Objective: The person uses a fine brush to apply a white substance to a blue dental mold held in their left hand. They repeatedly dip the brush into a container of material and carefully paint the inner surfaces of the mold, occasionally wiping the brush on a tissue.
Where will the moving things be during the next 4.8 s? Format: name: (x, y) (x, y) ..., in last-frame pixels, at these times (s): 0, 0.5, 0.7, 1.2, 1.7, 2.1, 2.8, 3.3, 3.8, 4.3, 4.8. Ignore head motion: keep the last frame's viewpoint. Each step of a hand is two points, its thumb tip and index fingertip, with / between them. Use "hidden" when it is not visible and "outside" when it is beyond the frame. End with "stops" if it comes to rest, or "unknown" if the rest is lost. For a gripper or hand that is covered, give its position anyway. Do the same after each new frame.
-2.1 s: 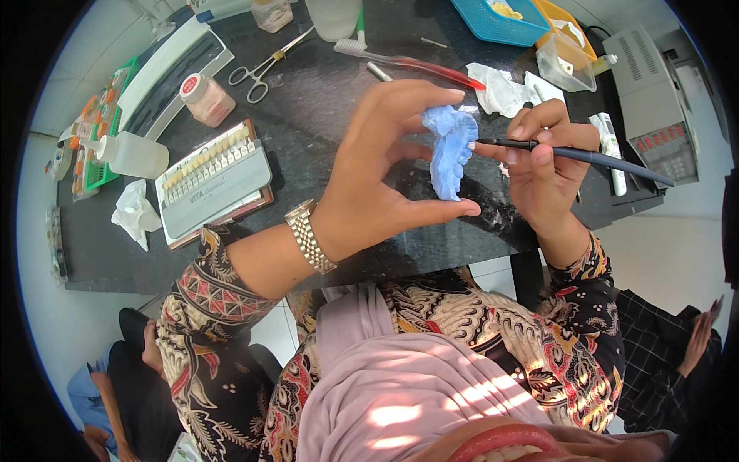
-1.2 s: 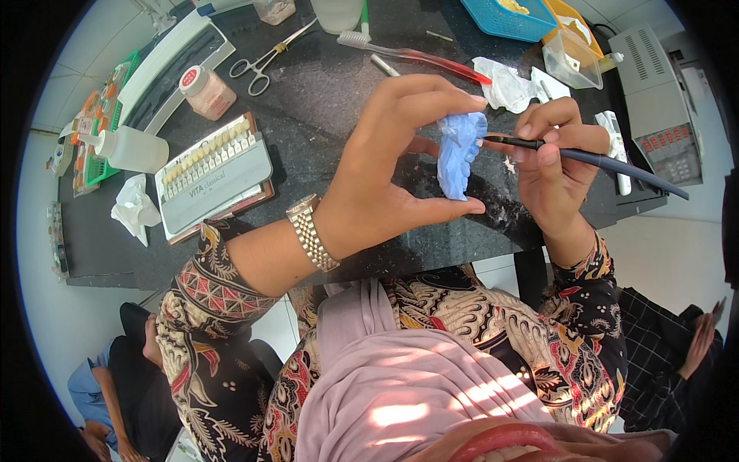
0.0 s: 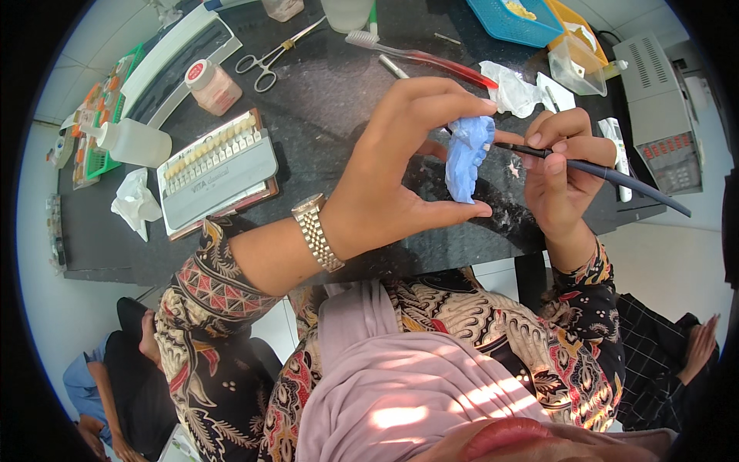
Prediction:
fine brush with dark blue handle: (592, 169) (592, 165) (592, 165) (591, 165) (592, 165) (591, 169) (591, 166) (590, 167) (588, 162) (619, 117) (588, 178)
left hand: (467, 215)/(481, 103) (467, 214)/(482, 104) (467, 213)/(483, 106) (466, 216)/(483, 105) (469, 216)/(482, 100) (470, 217)/(482, 98) (469, 218)/(481, 99) (467, 219)/(478, 97) (468, 219)/(479, 98) (465, 214)/(474, 93) (467, 212)/(471, 86)
right hand: (550, 160)/(560, 144) (549, 159)/(562, 142) (548, 157)/(562, 141) (552, 161)/(566, 144) (554, 162)/(566, 145) (552, 165)/(565, 146) (552, 164)/(565, 145) (552, 165)/(565, 145) (549, 161)/(564, 144) (602, 111)/(600, 102) (558, 172)/(571, 165)

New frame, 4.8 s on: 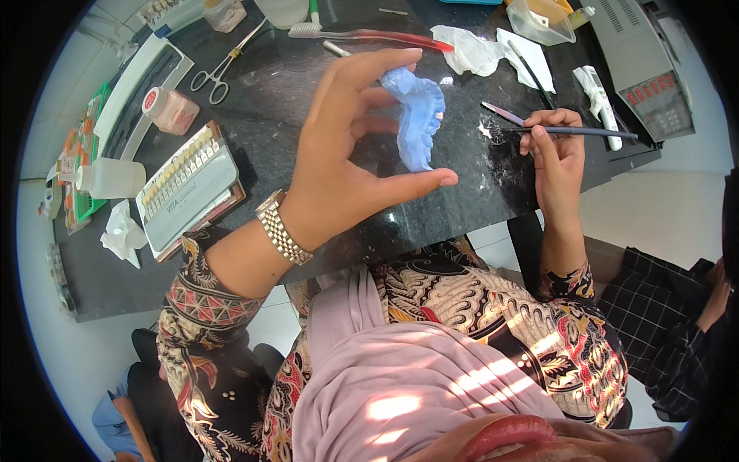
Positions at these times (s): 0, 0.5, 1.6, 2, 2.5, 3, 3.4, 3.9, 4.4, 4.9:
blue dental mold: (419, 118) (424, 125) (409, 116) (401, 112) (408, 117) (410, 122) stops
fine brush with dark blue handle: (569, 129) (569, 130) (560, 63) (541, 83) (543, 87) (541, 90) (542, 92) (548, 98) (551, 110) (551, 112)
left hand: (435, 183)/(407, 50) (434, 190)/(418, 58) (444, 185)/(399, 51) (448, 187)/(387, 45) (441, 188)/(384, 47) (438, 186)/(398, 54) (438, 185)/(403, 58) (436, 187)/(405, 46) stops
right hand: (535, 127)/(548, 117) (529, 131)/(545, 123) (542, 67)/(543, 53) (527, 81)/(527, 68) (524, 84)/(526, 72) (523, 82)/(524, 85) (514, 85)/(522, 87) (517, 91)/(538, 78) (496, 103)/(520, 88) (498, 105)/(521, 92)

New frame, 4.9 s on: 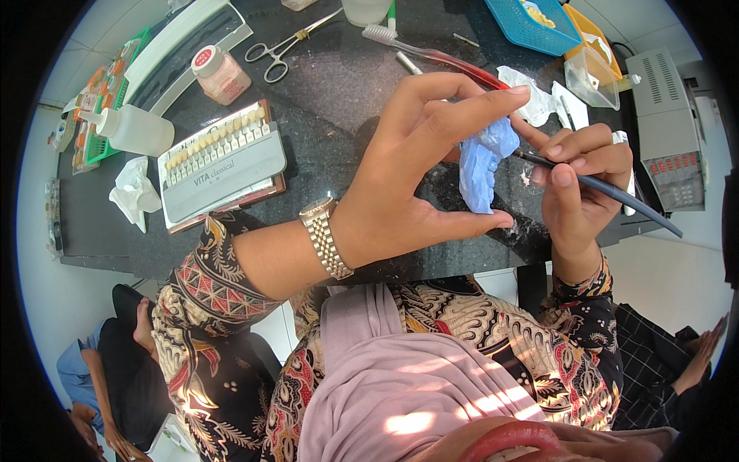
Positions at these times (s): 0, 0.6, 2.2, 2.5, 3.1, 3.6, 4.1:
fine brush with dark blue handle: (600, 186) (601, 189) (605, 159) stops
left hand: (481, 223)/(504, 93) (482, 223)/(507, 93) (481, 228)/(508, 108) stops
right hand: (558, 166)/(580, 161) (558, 167)/(581, 164) (564, 160)/(605, 138) stops

